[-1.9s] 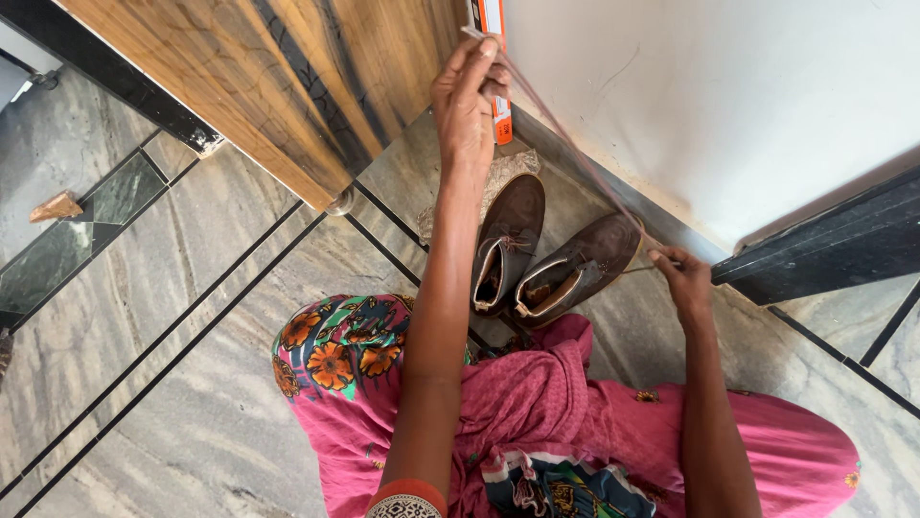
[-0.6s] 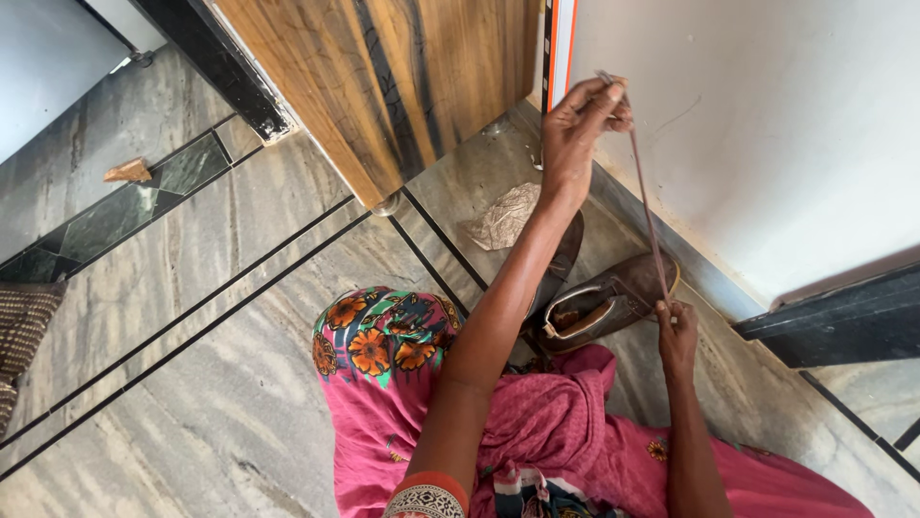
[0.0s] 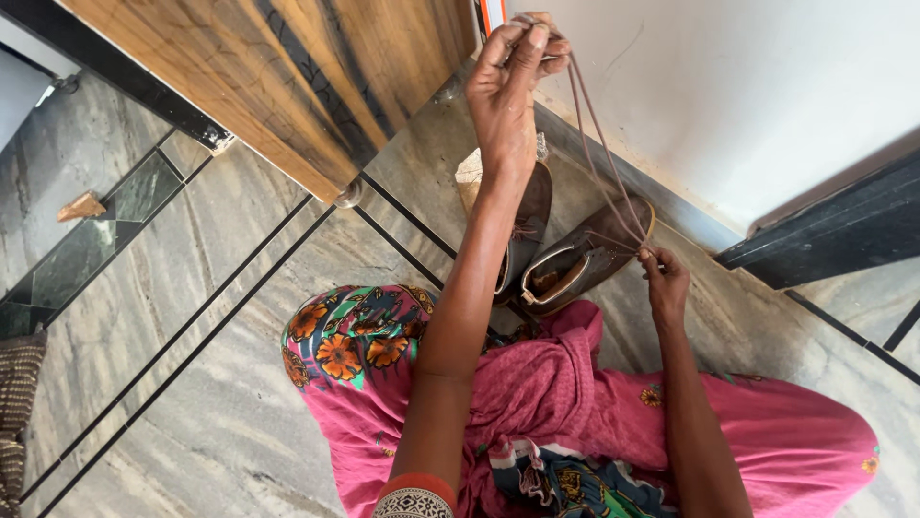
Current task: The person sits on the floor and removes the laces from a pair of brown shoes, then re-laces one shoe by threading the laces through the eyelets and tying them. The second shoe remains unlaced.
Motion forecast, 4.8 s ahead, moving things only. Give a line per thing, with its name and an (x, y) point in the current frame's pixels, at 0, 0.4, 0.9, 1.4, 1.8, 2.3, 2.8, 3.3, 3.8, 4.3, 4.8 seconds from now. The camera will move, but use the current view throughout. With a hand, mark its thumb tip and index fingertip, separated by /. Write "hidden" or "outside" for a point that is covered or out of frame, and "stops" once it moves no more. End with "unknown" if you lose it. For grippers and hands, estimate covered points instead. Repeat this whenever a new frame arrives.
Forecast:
brown shoelace: (601, 155) (608, 169) (675, 135) (711, 133) (773, 149) (722, 138) (758, 150) (800, 191) (806, 225) (808, 227) (697, 205)
left hand: (536, 45)/(544, 35) (623, 58)/(632, 43) outside outside (885, 24)/outside outside unknown
right hand: (644, 253)/(643, 250) (653, 255)/(648, 250) (669, 256)/(662, 258) (663, 259)/(658, 258) (632, 250)/(662, 222) (596, 231)/(592, 247) (754, 141)/(732, 165) outside outside/(912, 145) outside (775, 179)/(749, 190)

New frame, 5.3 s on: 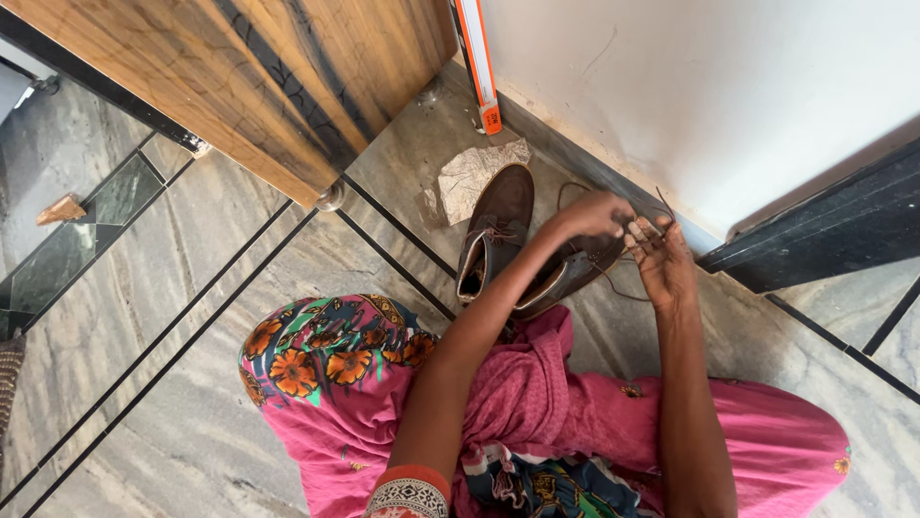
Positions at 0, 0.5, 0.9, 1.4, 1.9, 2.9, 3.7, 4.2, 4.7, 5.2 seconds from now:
brown shoelace: (627, 245) (627, 262) (625, 263) (619, 246) (614, 259) (584, 240) (575, 225) (575, 225) (575, 224) (604, 245)
left hand: (618, 231)/(623, 222) (607, 215)/(602, 224) (590, 176)/(586, 172) (641, 219)/(635, 226) (615, 237)/(606, 238) (553, 227)/(549, 224) (554, 235)/(549, 230) (558, 234)/(552, 232) (556, 215)/(550, 224) (580, 232)/(589, 231)
right hand: (679, 223)/(661, 222) (644, 242)/(650, 225) (652, 236)/(652, 223) (627, 246)/(645, 218) (634, 224)/(629, 219) (567, 247)/(570, 239) (560, 247)/(569, 244) (561, 245)/(571, 240) (566, 242)/(572, 231) (645, 210)/(637, 211)

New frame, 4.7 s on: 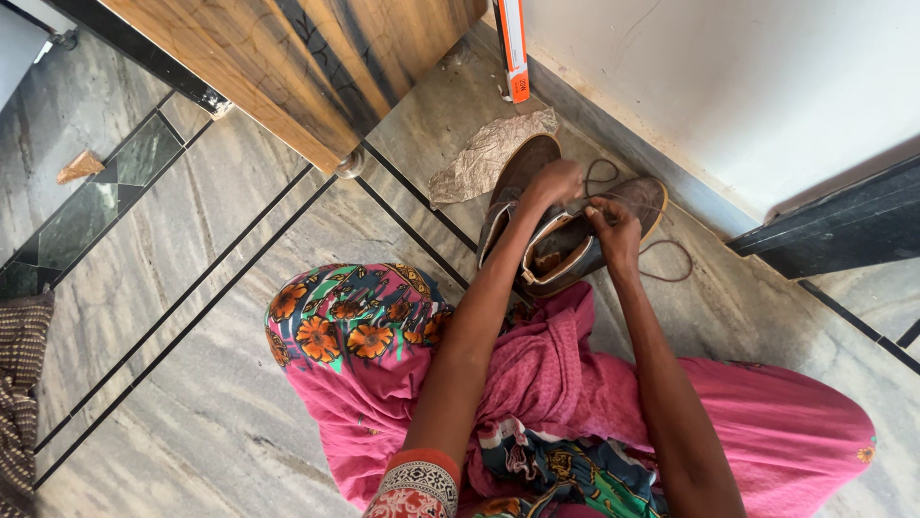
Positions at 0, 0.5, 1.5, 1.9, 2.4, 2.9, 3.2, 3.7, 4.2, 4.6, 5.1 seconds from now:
brown shoelace: (599, 194) (630, 216) (638, 205) (634, 198) (617, 235) (644, 203) (646, 185) (596, 188) (605, 185) (614, 194) (624, 204)
left hand: (579, 185)/(573, 194) (604, 203)/(614, 202) (638, 184)/(647, 171) (585, 193)/(584, 201) (582, 201)/(561, 195) (592, 200)/(588, 196) (593, 206)/(606, 201) (559, 179)/(566, 172) (599, 195)/(589, 197) (604, 179)/(602, 179) (631, 185)/(628, 189)
right hand: (590, 212)/(596, 202) (677, 179)/(668, 180) (657, 191)/(653, 186) (722, 189)/(715, 188) (667, 251)/(658, 251) (730, 217)/(731, 209) (718, 172)/(713, 164) (569, 226)/(564, 217) (567, 222)/(560, 214) (544, 221)/(546, 213) (649, 189)/(638, 177)

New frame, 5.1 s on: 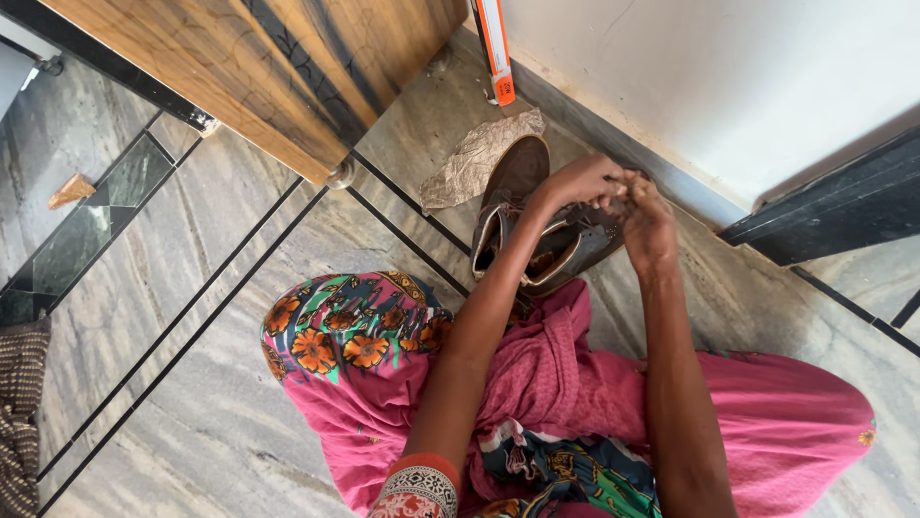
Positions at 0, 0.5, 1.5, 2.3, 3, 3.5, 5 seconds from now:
brown shoelace: (615, 204) (594, 219) (581, 200) (593, 221) stops
left hand: (622, 185)/(620, 189) (554, 156)/(546, 157) (599, 150)/(599, 146) (589, 213)/(586, 211) (582, 218)/(579, 208) (580, 219)/(577, 210) (586, 212)/(584, 210)
right hand: (638, 189)/(627, 177) (740, 204)/(721, 204) (602, 239)/(600, 223) (594, 251)/(595, 238) (600, 244)/(603, 232) (595, 245)/(599, 234) (601, 239)/(603, 237)

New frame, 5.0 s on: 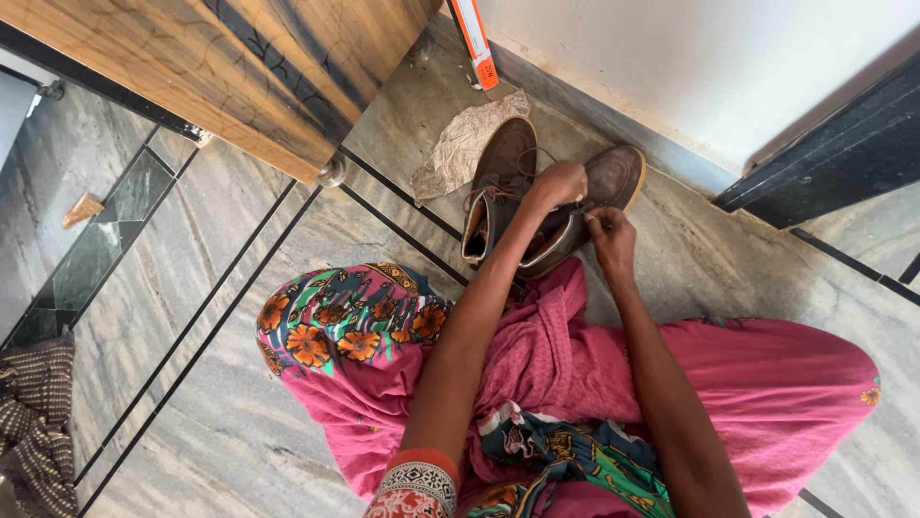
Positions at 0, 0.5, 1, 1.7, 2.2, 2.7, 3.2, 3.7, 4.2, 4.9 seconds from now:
brown shoelace: (585, 206) (624, 219) (600, 209) (605, 227) (602, 215) (591, 213) (583, 211) (583, 213) (603, 219) (626, 222)
left hand: (578, 191)/(575, 190) (599, 185)/(607, 176) (617, 197)/(630, 186) (569, 185)/(556, 177) (547, 178)/(546, 174) (572, 182)/(576, 184) (554, 192)/(549, 191) (562, 178)/(557, 171) (558, 176)/(553, 178) (626, 211)/(625, 202)
right hand: (592, 218)/(595, 216) (714, 205)/(709, 208) (581, 233)/(591, 230) (626, 217)/(631, 220) (637, 221)/(630, 230) (611, 224)/(616, 233) (588, 234)/(595, 233) (593, 240)/(599, 245) (633, 212)/(629, 205) (634, 210)/(637, 199)

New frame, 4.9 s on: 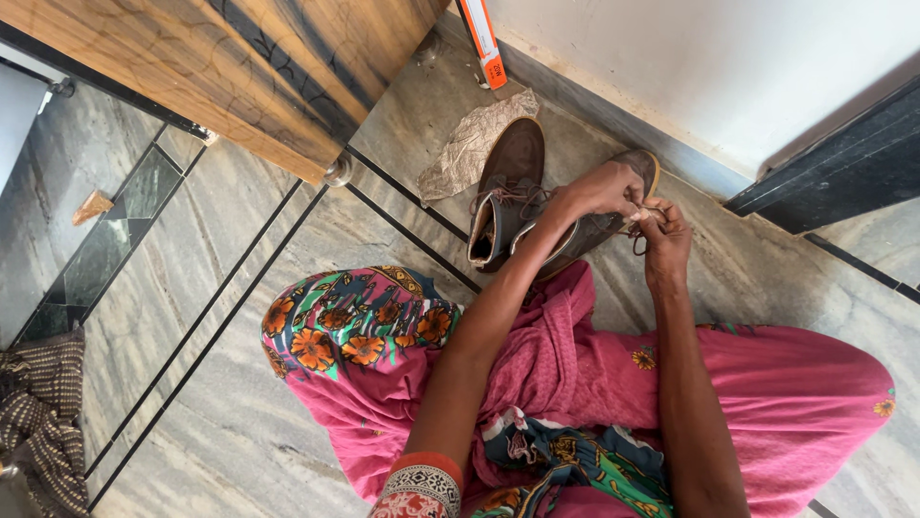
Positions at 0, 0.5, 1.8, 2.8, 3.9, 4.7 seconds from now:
brown shoelace: (635, 224) (618, 194) (652, 209) (623, 202) (662, 170) (571, 193)
left hand: (636, 213)/(634, 203) (638, 157)/(637, 154) (660, 219)/(638, 216) (628, 198)/(617, 194) (560, 192)/(563, 185) (556, 183)/(550, 185)
right hand: (644, 212)/(647, 201) (660, 210)/(638, 204) (713, 206)/(687, 189) (621, 206)/(632, 178) (693, 169)/(694, 172) (573, 204)/(575, 196)

